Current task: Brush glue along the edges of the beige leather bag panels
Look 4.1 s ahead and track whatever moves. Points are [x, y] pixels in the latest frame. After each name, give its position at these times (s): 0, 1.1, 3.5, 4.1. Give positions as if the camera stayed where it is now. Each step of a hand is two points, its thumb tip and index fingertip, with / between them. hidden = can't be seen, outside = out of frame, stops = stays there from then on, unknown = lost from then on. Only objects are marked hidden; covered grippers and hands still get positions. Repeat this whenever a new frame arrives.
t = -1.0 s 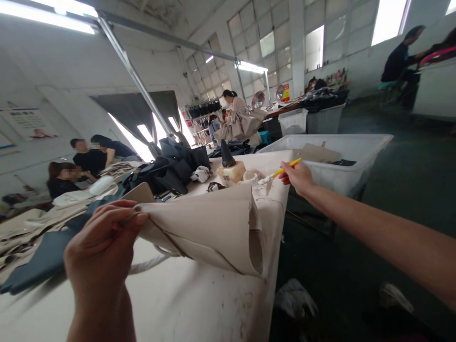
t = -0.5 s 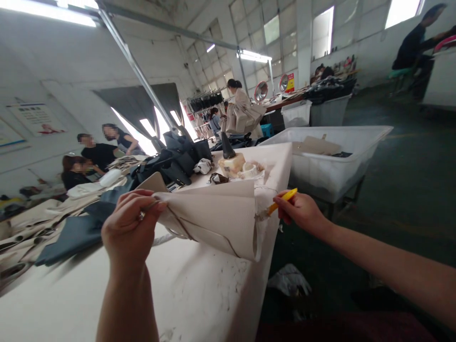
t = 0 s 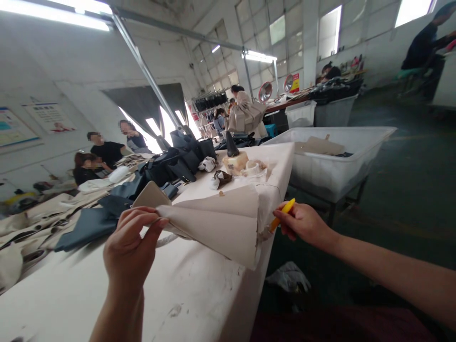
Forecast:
beige leather bag panel with gold clasp: [214, 224] [214, 228] [214, 285] [216, 270]
yellow-handled glue brush: [279, 218] [281, 214] [357, 228] [358, 231]
left hand: [165, 220]/[161, 224] [164, 226]/[160, 229] outside [210, 234]/[199, 237]
right hand: [272, 210]/[276, 220] [277, 205]/[280, 214] [371, 225]/[359, 224] [368, 228]/[353, 226]

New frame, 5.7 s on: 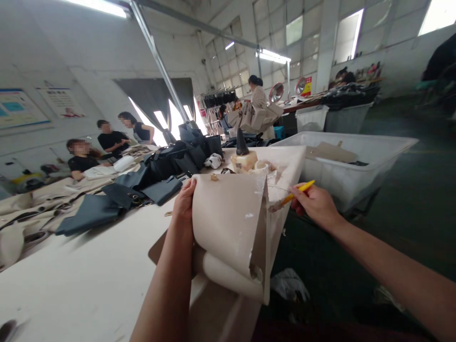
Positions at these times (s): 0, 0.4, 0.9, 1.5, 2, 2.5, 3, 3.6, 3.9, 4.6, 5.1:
beige leather bag panel with gold clasp: [227, 233] [227, 231] [227, 231] [227, 231] [223, 219] [224, 229] [228, 228] [228, 228] [228, 229] [228, 233] [225, 193]
yellow-handled glue brush: [292, 196] [286, 212] [280, 196] [288, 184] [271, 152] [281, 157] [290, 199] [281, 188] [287, 211] [305, 221] [334, 195]
left hand: [200, 179]/[199, 179] [197, 181]/[196, 181] [199, 184]/[197, 185] [199, 186]/[198, 187] [197, 188]/[197, 186] [198, 189]/[199, 187] [200, 187]/[199, 188] [200, 188]/[199, 188] [198, 188]/[200, 187] [200, 184]/[202, 182] [189, 175]/[191, 171]
right hand: [290, 188]/[291, 194] [279, 203]/[287, 218] [274, 190]/[284, 205] [286, 177]/[289, 184] [267, 148]/[268, 153] [280, 150]/[280, 157] [288, 190]/[291, 197] [277, 182]/[279, 188] [280, 204]/[286, 215] [301, 212]/[304, 219] [336, 186]/[330, 193]

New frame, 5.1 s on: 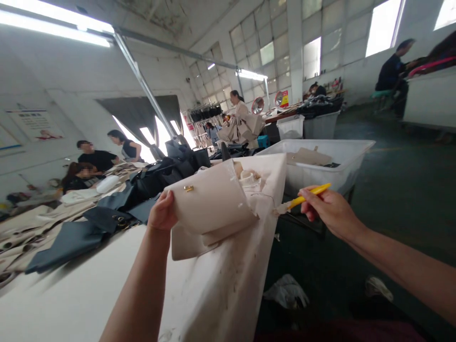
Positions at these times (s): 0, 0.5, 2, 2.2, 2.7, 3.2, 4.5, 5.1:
beige leather bag panel with gold clasp: [210, 206] [209, 241] [208, 232] [214, 231] [204, 209] [216, 237] [220, 249] [218, 249]
yellow-handled glue brush: [302, 199] [275, 205] [263, 215] [270, 211] [288, 193] [296, 217] [273, 217] [284, 221]
left hand: [174, 193]/[176, 188] [176, 216]/[176, 213] [174, 193]/[188, 200] [194, 193]/[199, 196] [157, 186]/[157, 174] [188, 232]/[188, 221] [202, 234]/[201, 230] [202, 234]/[202, 228]
right hand: [301, 191]/[301, 197] [273, 196]/[275, 203] [254, 211]/[264, 219] [263, 204]/[269, 211] [288, 185]/[288, 192] [295, 209]/[296, 217] [266, 211]/[270, 216] [277, 215]/[280, 221]

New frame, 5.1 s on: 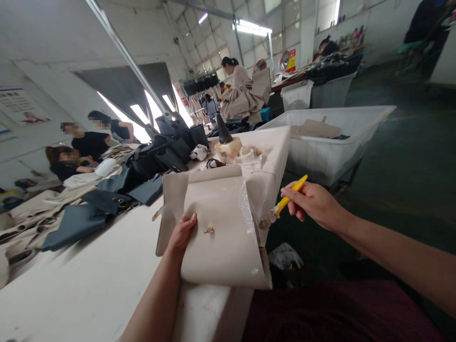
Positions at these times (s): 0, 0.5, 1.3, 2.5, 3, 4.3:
beige leather bag panel with gold clasp: [216, 228] [213, 218] [216, 226] [215, 226] [216, 228] [216, 232]
yellow-handled glue brush: [285, 200] [294, 189] [278, 216] [281, 207] [281, 207] [256, 178]
left hand: [198, 215]/[198, 209] [193, 200]/[193, 197] [199, 209]/[197, 205] stops
right hand: [278, 194]/[281, 200] [295, 177]/[294, 185] [273, 203]/[279, 214] [275, 197]/[277, 206] [277, 197]/[279, 208] [249, 174]/[256, 180]

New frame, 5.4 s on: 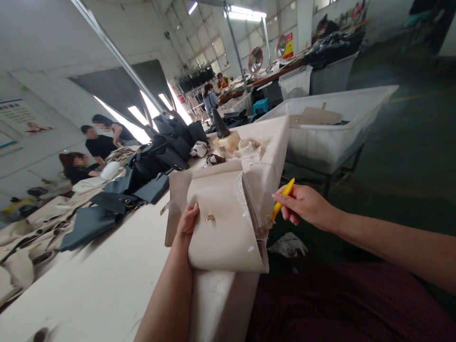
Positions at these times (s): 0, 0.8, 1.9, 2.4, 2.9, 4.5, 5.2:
beige leather bag panel with gold clasp: [219, 219] hidden [216, 219] [218, 219] [217, 215] [217, 218] [209, 214]
yellow-handled glue brush: [279, 204] [275, 143] [259, 142] [275, 165] [280, 196] [332, 195] [249, 132]
right hand: [273, 192]/[278, 201] [273, 135]/[276, 145] [255, 137]/[259, 144] [273, 154]/[275, 163] [274, 188]/[276, 198] [335, 192]/[324, 188] [249, 127]/[250, 135]

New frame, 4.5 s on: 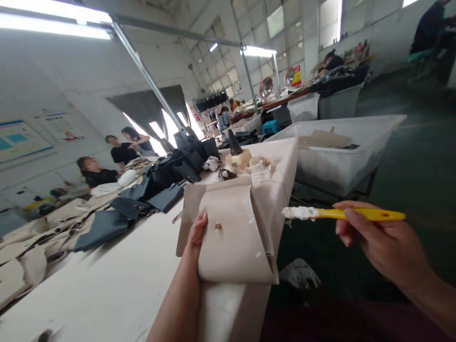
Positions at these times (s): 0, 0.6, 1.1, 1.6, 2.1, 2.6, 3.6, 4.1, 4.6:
beige leather bag panel with gold clasp: [228, 231] [221, 226] [219, 229] [210, 233] [217, 240] [221, 246] [218, 242] [210, 215] [211, 254]
yellow-handled glue brush: [342, 215] [261, 152] [256, 160] stops
stained white and brown rag: [227, 175] [227, 175] [227, 175] [223, 180] [214, 170] [237, 214] [240, 192] hidden hidden
left hand: [209, 214]/[208, 212] [201, 210]/[204, 209] [200, 215]/[204, 210] [194, 226]/[201, 220] [200, 222]/[204, 219] [203, 229]/[206, 222] [203, 230]/[203, 225] [209, 232]/[205, 228] [199, 249]/[195, 226]
right hand: [344, 212]/[334, 208] [261, 147]/[261, 154] [260, 144]/[266, 144] [215, 174]/[215, 167] [216, 172]/[216, 168] [232, 212]/[226, 216] [237, 194]/[233, 199] unknown

